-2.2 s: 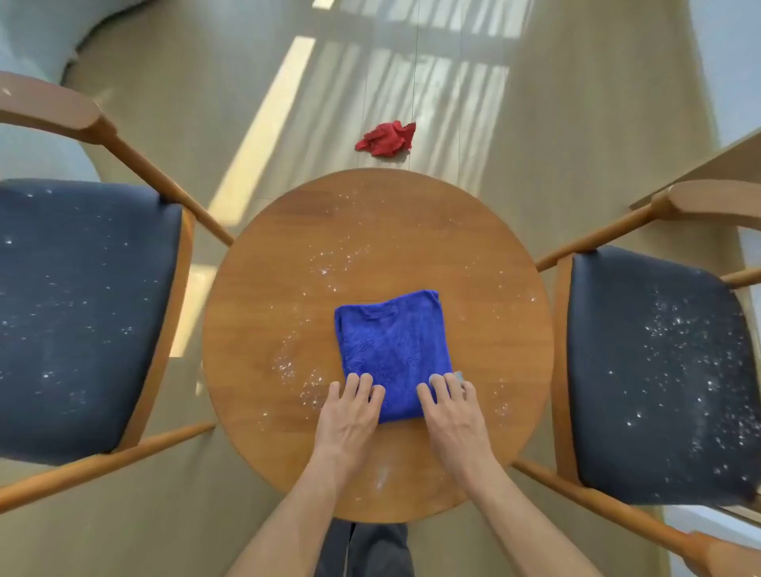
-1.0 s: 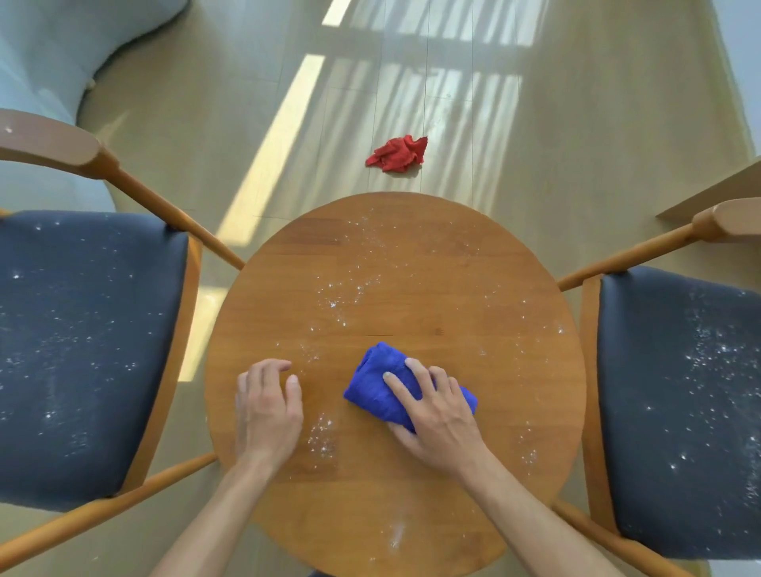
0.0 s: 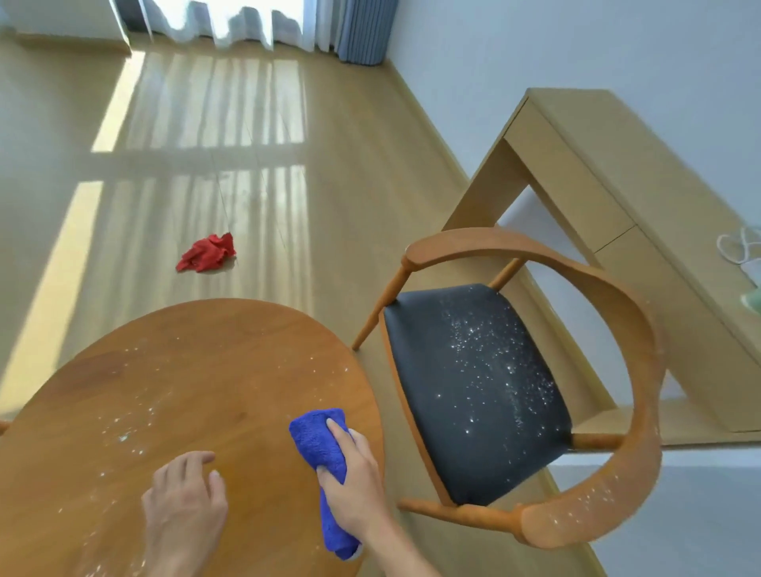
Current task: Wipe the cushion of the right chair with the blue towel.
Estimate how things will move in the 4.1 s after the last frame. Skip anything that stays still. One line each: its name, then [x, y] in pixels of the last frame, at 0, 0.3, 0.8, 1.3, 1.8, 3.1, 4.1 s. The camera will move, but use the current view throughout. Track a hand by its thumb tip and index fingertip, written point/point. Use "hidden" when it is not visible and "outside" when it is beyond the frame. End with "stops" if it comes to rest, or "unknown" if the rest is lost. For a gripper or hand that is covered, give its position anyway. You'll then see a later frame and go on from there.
blue towel: [329, 476] [503, 403] [560, 356] [489, 329] [440, 327] [511, 316] [450, 322]
left hand: [211, 483]/[214, 466] [430, 389]/[407, 374] [511, 352]/[485, 329] [447, 345]/[426, 328] [424, 347]/[408, 329] [429, 342]/[410, 328] [414, 339]/[411, 324]
right hand: [321, 465]/[324, 418] [496, 394]/[498, 358] [552, 355]/[547, 326] [481, 329]/[480, 304] [434, 338]/[426, 314] [511, 309]/[506, 294] [443, 332]/[435, 310]

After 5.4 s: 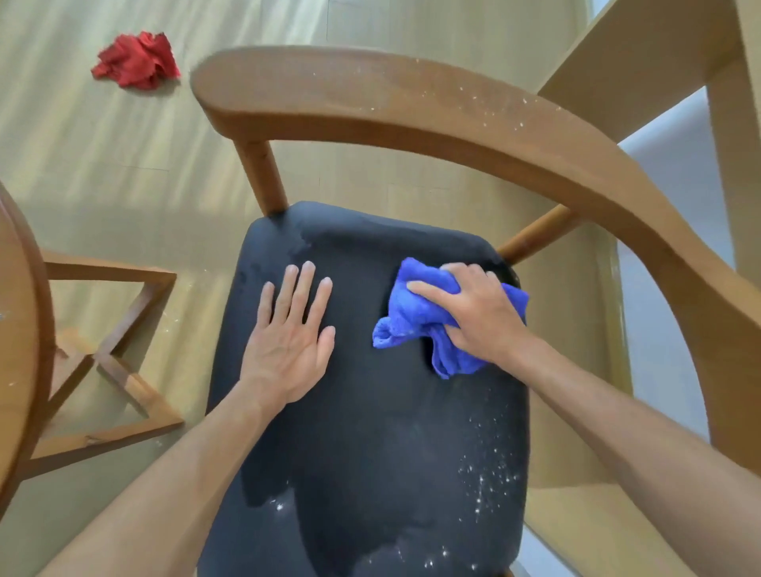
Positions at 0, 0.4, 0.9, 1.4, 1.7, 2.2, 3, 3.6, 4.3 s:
blue towel: [440, 316] [435, 324] [443, 360] [455, 334] [430, 331] [387, 366] [393, 373] [510, 311] [472, 313]
left hand: [328, 328]/[319, 284] [327, 328]/[320, 278] [388, 308]/[386, 267] [406, 311]/[433, 279] [347, 355]/[373, 331] [331, 334]/[327, 298] [306, 334]/[302, 298] stops
right hand: [446, 319]/[419, 288] [442, 325]/[440, 249] [444, 365]/[437, 330] [478, 338]/[471, 280] [496, 364]/[486, 332] [417, 393]/[408, 358] [367, 392]/[372, 349] [507, 306]/[517, 269] [467, 314]/[459, 271]

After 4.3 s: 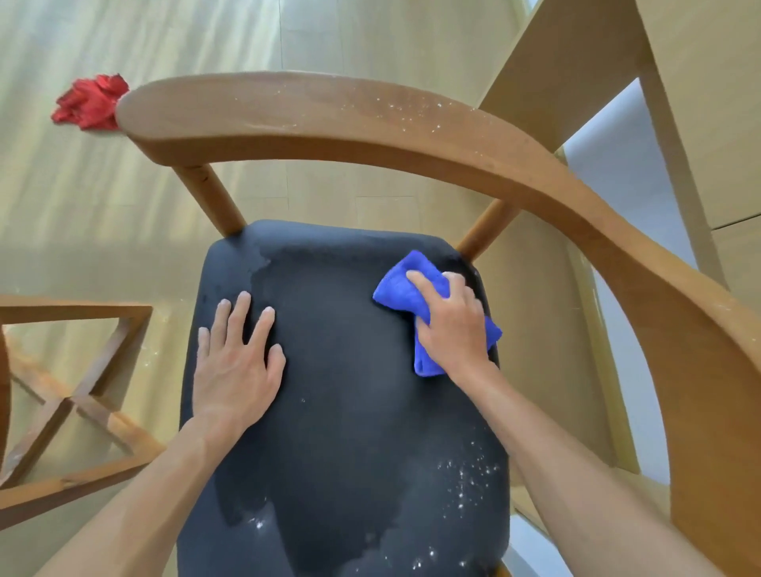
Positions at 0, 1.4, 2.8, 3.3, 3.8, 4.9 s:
blue towel: [430, 309] [353, 380] [437, 316] [381, 521] [473, 395] [436, 357]
left hand: [273, 348]/[264, 312] [243, 346]/[259, 303] [264, 375]/[267, 329] [300, 400]/[306, 354] [316, 402]/[313, 352] [320, 399]/[315, 350]
right hand: [426, 311]/[414, 271] [366, 398]/[327, 369] [425, 315]/[443, 277] [396, 549]/[370, 509] [469, 394]/[471, 363] [432, 393]/[449, 350]

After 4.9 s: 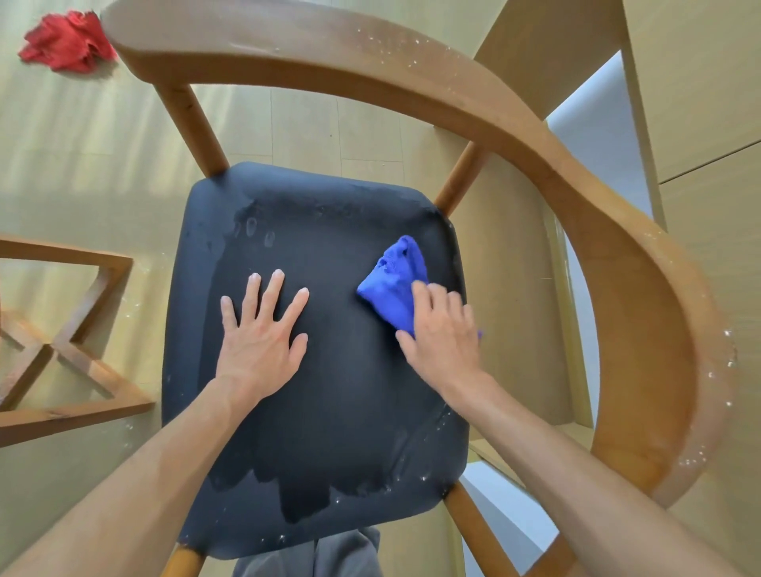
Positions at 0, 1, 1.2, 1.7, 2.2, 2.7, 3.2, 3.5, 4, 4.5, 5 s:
blue towel: [410, 294] [432, 284] [358, 465] [457, 335] [410, 445] [339, 502] [417, 260] [220, 249] [352, 219] [303, 317] [297, 319]
left hand: [301, 332]/[298, 287] [301, 333]/[297, 288] [300, 334]/[297, 289] [300, 334]/[295, 290] [301, 333]/[296, 288] [301, 333]/[298, 287] [286, 375]/[281, 328] [284, 373]/[276, 331] [284, 374]/[277, 331] [300, 303]/[260, 285] [309, 345]/[312, 286]
right hand: [405, 326]/[422, 288] [424, 291]/[434, 254] [366, 466]/[335, 454] [464, 349]/[464, 313] [433, 442]/[404, 417] [366, 554]/[333, 513] [411, 253]/[420, 225] [210, 257]/[198, 220] [347, 224]/[346, 188] [356, 312]/[351, 278] [390, 322]/[390, 295]

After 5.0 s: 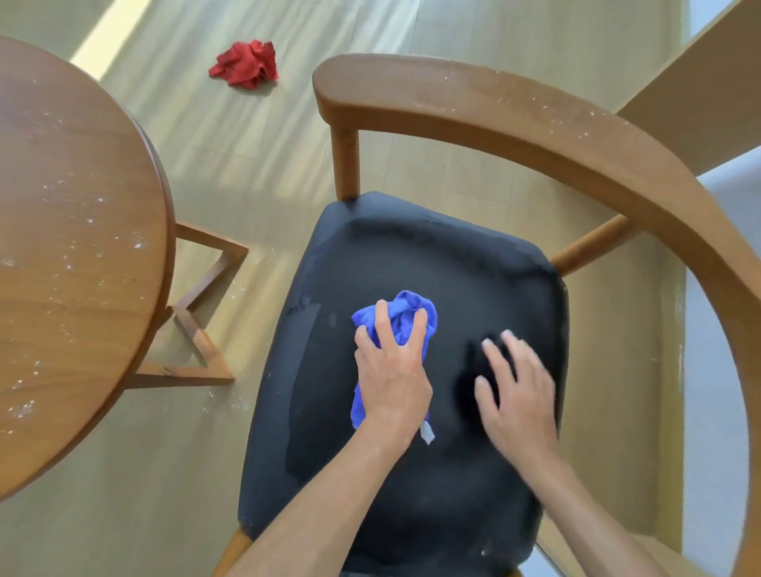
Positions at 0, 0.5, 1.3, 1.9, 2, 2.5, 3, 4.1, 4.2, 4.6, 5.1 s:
blue towel: [394, 351] [348, 358] [282, 398] [315, 307] [298, 388] [395, 294] [362, 441] [393, 237] [349, 269] [343, 247] [362, 431]
left hand: [399, 379]/[414, 322] [359, 375]/[373, 340] [288, 407]/[302, 370] [322, 305]/[332, 277] [298, 396]/[317, 370] [408, 295]/[424, 278] [360, 450]/[391, 456] [404, 223]/[416, 201] [354, 257]/[365, 233] [350, 230]/[354, 208] [356, 446]/[390, 444]
right hand: [485, 378]/[487, 349] [469, 375]/[489, 338] stops

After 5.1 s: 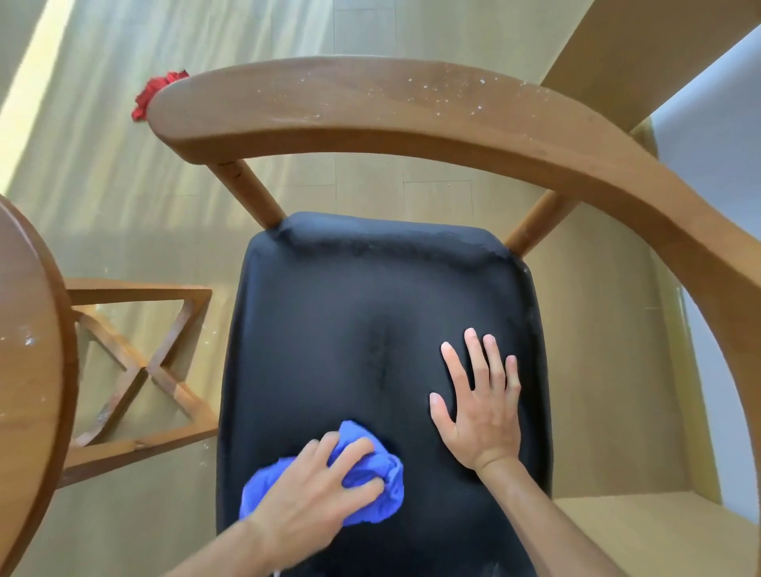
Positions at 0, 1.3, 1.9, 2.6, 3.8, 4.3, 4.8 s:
blue towel: [329, 482] [370, 430] [371, 413] outside [519, 547] [472, 564] [211, 563]
left hand: [326, 500]/[362, 490] [273, 474]/[293, 420] [304, 443]/[317, 366] [305, 450]/[323, 368] stops
right hand: [437, 389]/[451, 340] [385, 436]/[337, 406] [381, 440]/[389, 376] outside [504, 560]/[552, 544] outside/[504, 563] outside/[242, 533]

